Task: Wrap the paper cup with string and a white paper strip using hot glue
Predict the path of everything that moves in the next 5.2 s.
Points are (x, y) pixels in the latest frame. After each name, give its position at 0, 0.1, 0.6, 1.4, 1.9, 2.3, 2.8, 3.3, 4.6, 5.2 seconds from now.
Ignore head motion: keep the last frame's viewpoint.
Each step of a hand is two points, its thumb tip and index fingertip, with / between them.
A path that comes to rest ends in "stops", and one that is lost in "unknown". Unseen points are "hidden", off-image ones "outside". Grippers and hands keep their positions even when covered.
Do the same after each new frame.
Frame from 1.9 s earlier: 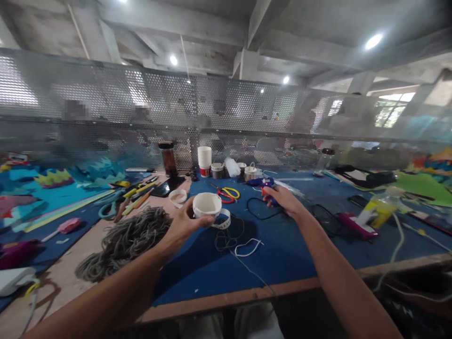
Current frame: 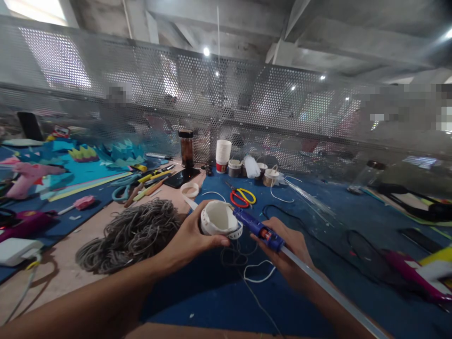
string-wrapped paper cup with white rim strip: (218, 221) (218, 221) (218, 220) (217, 218) (215, 216) (214, 215) (213, 214) (212, 211) (218, 222) (219, 221)
blue hot glue gun: (260, 231) (260, 231) (261, 231) (261, 231) (262, 231) (262, 231) (262, 231) (276, 216) (267, 211) (270, 214)
left hand: (232, 240)/(225, 210) (232, 240)/(225, 210) (232, 240)/(224, 209) (231, 237)/(221, 204) (230, 236)/(219, 203) (228, 233)/(216, 199) (227, 232)/(216, 198) (227, 227)/(215, 197) (229, 247)/(225, 208) (230, 243)/(226, 208)
right hand: (259, 238)/(260, 236) (259, 239)/(260, 236) (261, 238)/(261, 236) (261, 238)/(261, 237) (262, 239)/(263, 239) (262, 239)/(263, 240) (262, 240)/(264, 241) (264, 225)/(264, 237) (264, 216)/(260, 232) (262, 222)/(269, 246)

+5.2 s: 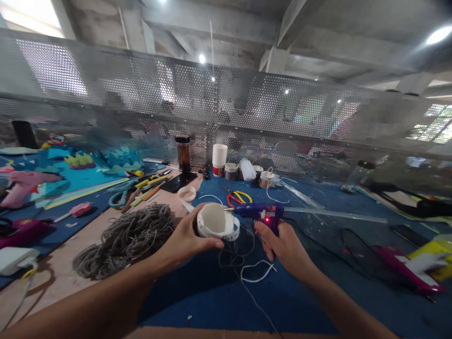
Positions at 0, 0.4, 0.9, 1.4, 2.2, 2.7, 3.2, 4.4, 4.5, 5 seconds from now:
right hand: (256, 222)/(264, 245) (255, 223)/(265, 249) (261, 218)/(268, 241) (258, 217)/(256, 234) (254, 223)/(263, 248) (252, 227)/(265, 256) (259, 218)/(268, 243) (255, 224)/(266, 251) (256, 222)/(267, 249) (257, 220)/(265, 239)

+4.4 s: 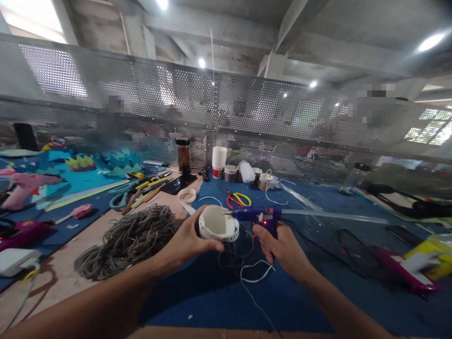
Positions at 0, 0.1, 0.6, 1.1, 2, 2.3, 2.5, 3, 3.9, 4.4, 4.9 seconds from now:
string-wrapped paper cup with white rim strip: (216, 224) (216, 224) (217, 227) (217, 226) (215, 223) (213, 220) (211, 217) (211, 216) (205, 212) (208, 215) (209, 218)
blue hot glue gun: (262, 216) (265, 213) (263, 213) (262, 216) (259, 219) (259, 219) (262, 217) (271, 209) (271, 217) (270, 220) (266, 223)
left hand: (227, 247)/(223, 213) (227, 247)/(222, 213) (226, 250)/(224, 215) (226, 249)/(224, 214) (227, 242)/(219, 211) (226, 239)/(216, 207) (226, 236)/(215, 204) (221, 228)/(217, 206) (220, 224)/(206, 195) (220, 227)/(210, 199) (223, 234)/(211, 202)
right hand: (254, 224)/(265, 251) (255, 222)/(266, 249) (256, 220)/(264, 239) (254, 224)/(265, 250) (251, 228)/(258, 244) (251, 229)/(262, 252) (255, 225)/(265, 251) (261, 218)/(259, 229) (258, 225)/(267, 249) (257, 226)/(268, 249) (255, 230)/(258, 242)

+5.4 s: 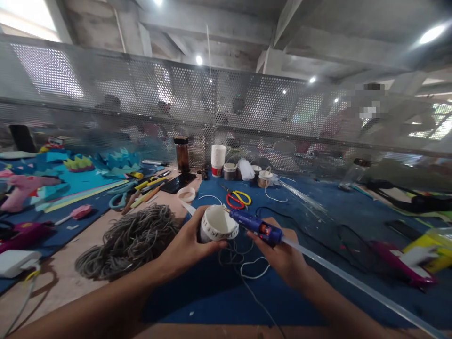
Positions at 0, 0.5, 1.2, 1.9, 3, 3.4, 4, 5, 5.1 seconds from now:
blue hot glue gun: (258, 227) (256, 228) (256, 228) (256, 228) (255, 227) (254, 227) (253, 227) (268, 208) (268, 207)
left hand: (227, 241)/(221, 211) (228, 245)/(223, 215) (227, 244)/(223, 214) (227, 244)/(221, 212) (224, 239)/(217, 209) (223, 237)/(215, 208) (225, 239)/(217, 209) (214, 219)/(223, 211) (210, 214)/(222, 209)
right hand: (251, 234)/(254, 230) (252, 234)/(253, 231) (253, 233)/(255, 232) (253, 232)/(255, 232) (253, 232)/(258, 234) (253, 232)/(258, 235) (253, 234)/(256, 235) (258, 215)/(268, 243) (258, 214)/(267, 241)

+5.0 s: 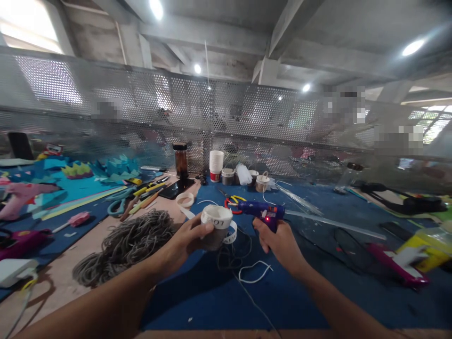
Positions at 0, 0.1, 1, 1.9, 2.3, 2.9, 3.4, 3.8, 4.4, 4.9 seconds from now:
string-wrapped paper cup with white rim strip: (215, 227) (213, 226) (208, 224) (212, 224) (208, 219) (210, 222) (210, 222) (208, 221) stops
blue hot glue gun: (265, 212) (265, 211) (261, 214) (260, 220) (264, 215) (259, 221) (264, 219) (261, 219) (267, 216) (266, 212)
left hand: (213, 224)/(221, 215) (208, 219)/(220, 214) (214, 234)/(220, 214) (220, 240)/(218, 211) (217, 234)/(213, 207) stops
right hand: (255, 218)/(265, 245) (255, 218)/(264, 244) (253, 225)/(258, 243) (251, 229)/(263, 246) (255, 224)/(269, 248) (252, 229)/(252, 230) (253, 227)/(265, 247) (252, 229)/(256, 239) (254, 226)/(264, 246) (254, 222)/(265, 248)

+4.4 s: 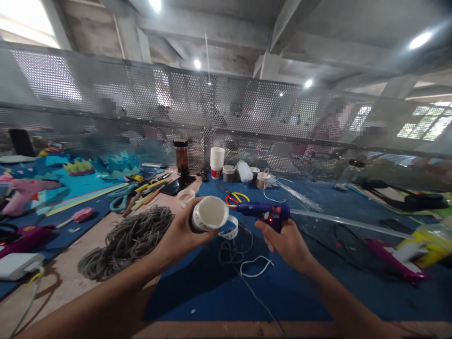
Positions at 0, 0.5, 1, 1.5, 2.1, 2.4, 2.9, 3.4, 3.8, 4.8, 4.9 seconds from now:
string-wrapped paper cup with white rim strip: (210, 215) (209, 215) (213, 219) (212, 218) (211, 216) (211, 218) (217, 226) (217, 228) (218, 227) (220, 237) (220, 236)
blue hot glue gun: (268, 212) (267, 208) (258, 220) (259, 220) (263, 217) (258, 222) (270, 209) (263, 213) (262, 217) (263, 213) (262, 213)
left hand: (218, 227)/(212, 201) (219, 229)/(212, 204) (221, 232)/(216, 206) (219, 231)/(214, 204) (221, 231)/(213, 203) (219, 231)/(213, 202) (223, 246)/(223, 215) (221, 249)/(226, 216) (223, 245)/(224, 214) (217, 258)/(232, 229) (218, 257)/(232, 225)
right hand: (255, 222)/(265, 241) (255, 218)/(266, 244) (250, 229)/(253, 230) (250, 230)/(255, 241) (253, 226)/(255, 233) (249, 233)/(251, 236) (259, 219)/(271, 243) (255, 223)/(270, 249) (254, 226)/(260, 238) (254, 224)/(267, 243) (254, 225)/(265, 241)

